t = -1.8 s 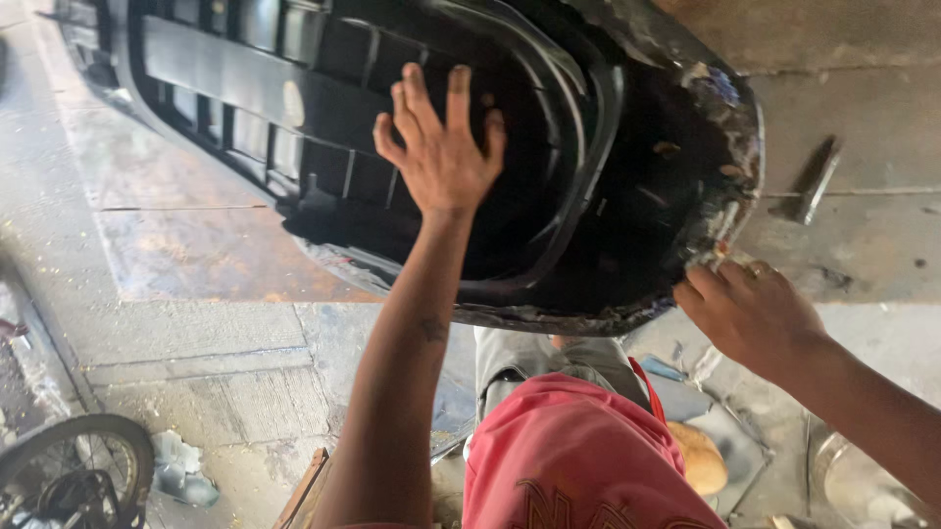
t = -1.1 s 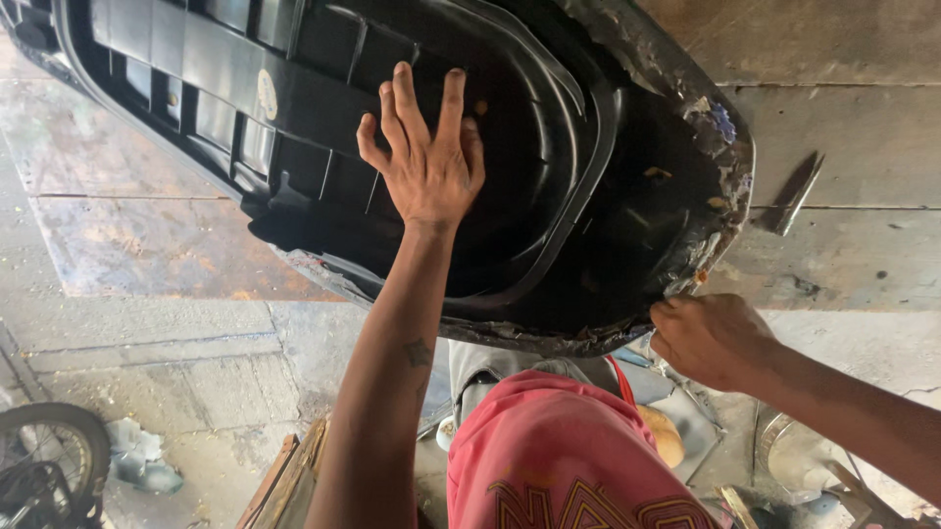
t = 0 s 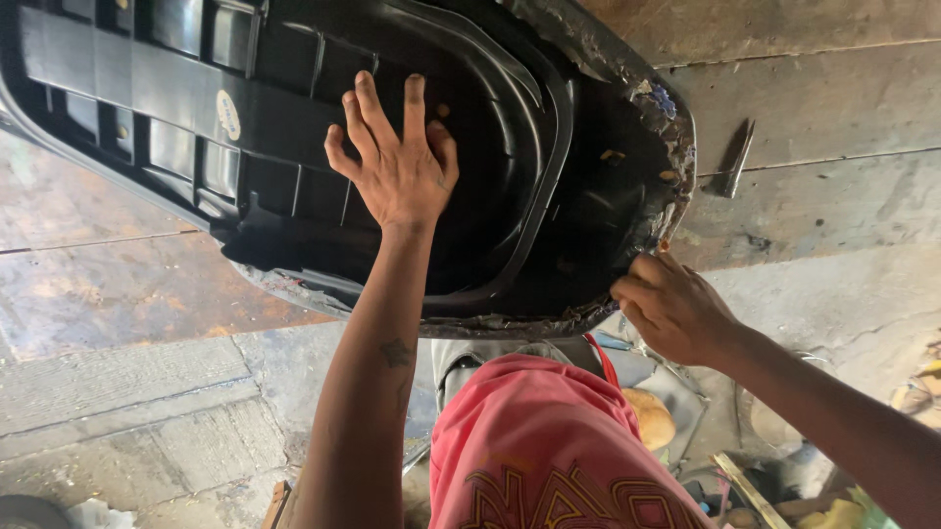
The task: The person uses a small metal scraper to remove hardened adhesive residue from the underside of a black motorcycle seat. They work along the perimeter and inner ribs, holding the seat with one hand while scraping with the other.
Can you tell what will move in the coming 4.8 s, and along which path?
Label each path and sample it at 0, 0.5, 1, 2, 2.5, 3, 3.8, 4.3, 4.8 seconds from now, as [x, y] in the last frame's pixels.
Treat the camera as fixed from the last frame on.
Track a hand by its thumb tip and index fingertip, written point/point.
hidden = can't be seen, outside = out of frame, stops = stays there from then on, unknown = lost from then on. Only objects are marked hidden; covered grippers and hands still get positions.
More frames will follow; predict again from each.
black motorcycle seat: [360, 144] [361, 136] [357, 136] [376, 135] [355, 127] [369, 123] [391, 115] [407, 117] [384, 145]
small metal scraper: [740, 159] [740, 159] [740, 159] [740, 159] [740, 159] [716, 279] [706, 267] [722, 257] [721, 242]
left hand: [427, 132]/[411, 78] [428, 127]/[414, 75] [422, 125]/[407, 72] [412, 122]/[401, 68] [406, 129]/[391, 80] [403, 119]/[392, 66] [409, 111]/[399, 62] [415, 97]/[403, 52] [445, 138]/[409, 74]
right hand: [622, 306]/[622, 299] [641, 321]/[664, 340] [632, 286]/[639, 316] [736, 304]/[720, 298] [691, 216]/[727, 197] [668, 302]/[674, 284] [649, 285]/[650, 285] [658, 279]/[660, 275] [644, 272]/[650, 279]

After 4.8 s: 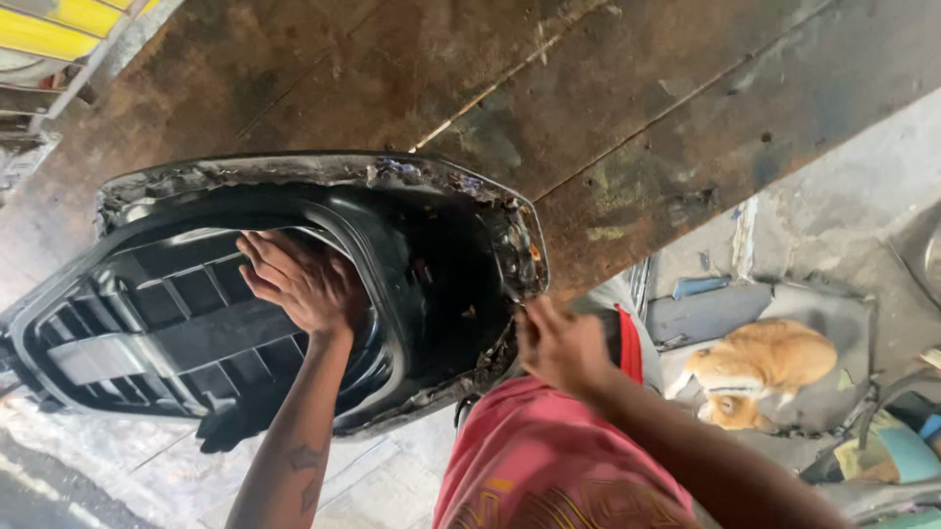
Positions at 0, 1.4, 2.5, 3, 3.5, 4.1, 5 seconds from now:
small metal scraper: [520, 307] [567, 307] [574, 303] [586, 306] [568, 296] [555, 297] [539, 299]
right hand: [520, 320]/[531, 324] [579, 320]/[584, 313] [574, 313]/[585, 315] [581, 322]/[583, 309] [571, 298]/[576, 300] [563, 292]/[553, 291] [564, 306]/[583, 310]

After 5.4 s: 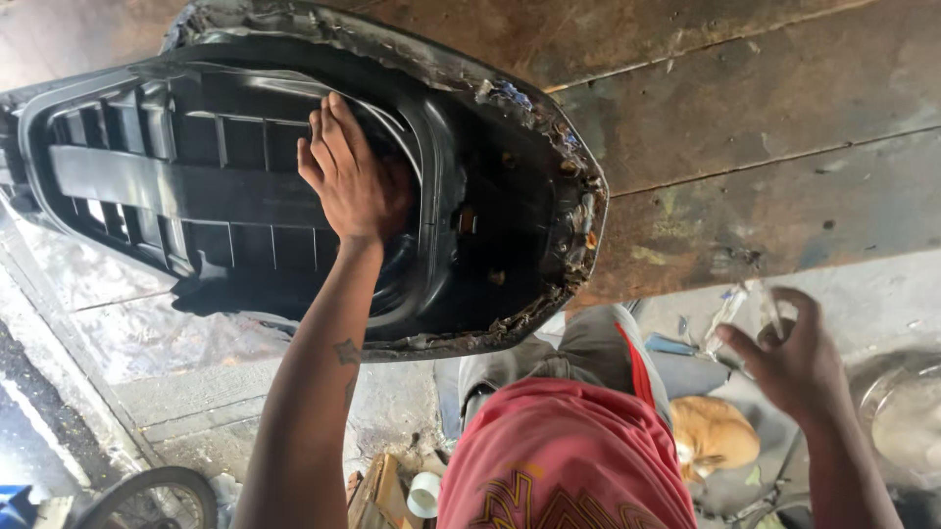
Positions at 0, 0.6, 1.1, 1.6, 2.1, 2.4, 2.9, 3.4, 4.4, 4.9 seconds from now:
black motorcycle seat: [301, 184] [263, 186] [264, 173] [271, 175] [269, 165] [276, 158] [273, 156] [284, 165] [278, 158] [277, 156]
small metal scraper: [770, 313] [540, 340] [528, 326] [546, 332] [547, 321] [546, 316] [552, 317] [525, 297] [559, 310] [575, 307]
left hand: [375, 153]/[324, 98] [359, 127]/[317, 78] [372, 130]/[322, 72] [364, 130]/[327, 73] [368, 130]/[325, 73] [366, 131]/[326, 74] [369, 125]/[320, 68] [358, 133]/[332, 79] [373, 124]/[324, 66] [372, 126]/[322, 71]
right hand: [719, 329]/[770, 292] [541, 345]/[549, 340] [520, 322]/[530, 327] [549, 345]/[562, 338] [550, 317]/[557, 320] [546, 335]/[554, 331] [553, 327]/[563, 317] [532, 315]/[544, 314] [560, 314]/[572, 314] [571, 316]/[583, 312]

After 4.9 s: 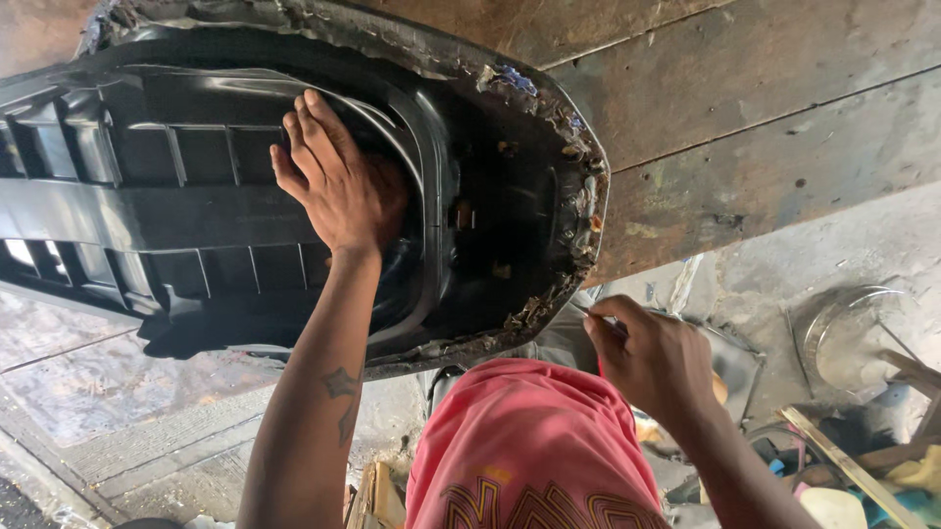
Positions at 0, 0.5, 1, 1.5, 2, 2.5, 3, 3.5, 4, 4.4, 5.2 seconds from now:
small metal scraper: [591, 314] [572, 308] [573, 310] [566, 305] [590, 307] [584, 297] [595, 298] [599, 300] [604, 302] [607, 303] [582, 298]
right hand: [589, 325]/[599, 318] [572, 307]/[583, 314] [574, 314]/[585, 317] [566, 314]/[572, 297] [588, 310]/[603, 320] [580, 299]/[592, 303] [597, 309]/[604, 292] [584, 299]/[589, 299] [553, 310]/[555, 297] [608, 322]/[609, 293] [584, 306]/[589, 303]

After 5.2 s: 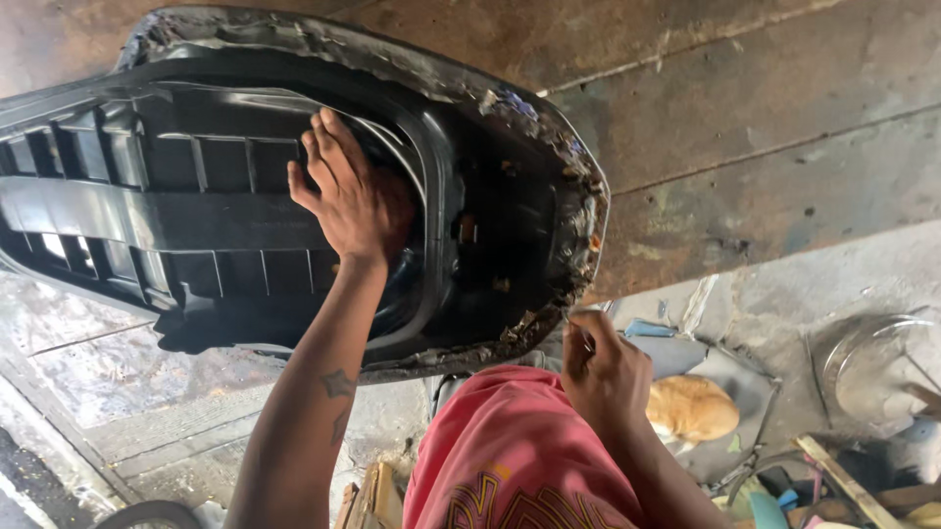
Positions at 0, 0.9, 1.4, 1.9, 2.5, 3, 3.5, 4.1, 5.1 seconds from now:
black motorcycle seat: [273, 203] [257, 194] [263, 211] [259, 214] [266, 218] [266, 220] [264, 219] [271, 222] [272, 219]
small metal scraper: [570, 322] [547, 320] [534, 326] [623, 369] [562, 312] [564, 301] [554, 310] [622, 340] [571, 340]
left hand: [361, 169]/[323, 114] [372, 161]/[305, 109] [357, 166]/[314, 112] [344, 155]/[314, 120] [355, 163]/[312, 120] [340, 160]/[309, 125] [339, 159]/[308, 123] [342, 160]/[314, 127] [351, 155]/[322, 120]
right hand: [573, 330]/[578, 328] [552, 341]/[538, 299] [545, 337]/[547, 317] [618, 377]/[629, 365] [558, 326]/[565, 308] [559, 315]/[587, 316] [568, 315]/[576, 308] [601, 347]/[604, 322] [586, 342]/[587, 336]

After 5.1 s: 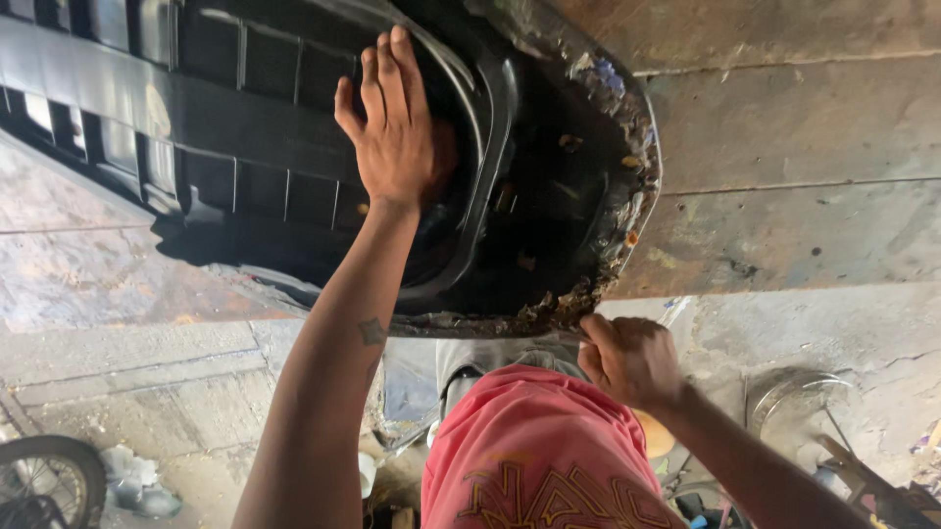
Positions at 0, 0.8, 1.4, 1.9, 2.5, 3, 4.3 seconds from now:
black motorcycle seat: [301, 135] [299, 138] [331, 161] [335, 140] [351, 141] [339, 145] [352, 134]
small metal scraper: [579, 334] [695, 351] [638, 313] [618, 285] [607, 265] [668, 313] hidden
left hand: [403, 91]/[393, 38] [360, 329]/[353, 243] [436, 257]/[408, 209] [402, 112]/[377, 54] [394, 116]/[367, 66] [390, 119]/[362, 70] [385, 122]/[360, 65]
right hand: [594, 339]/[596, 333] [667, 362]/[662, 356] [635, 320]/[646, 302] [625, 290]/[632, 298] [601, 284]/[594, 278] [661, 320]/[673, 308] [590, 257]/[588, 253]

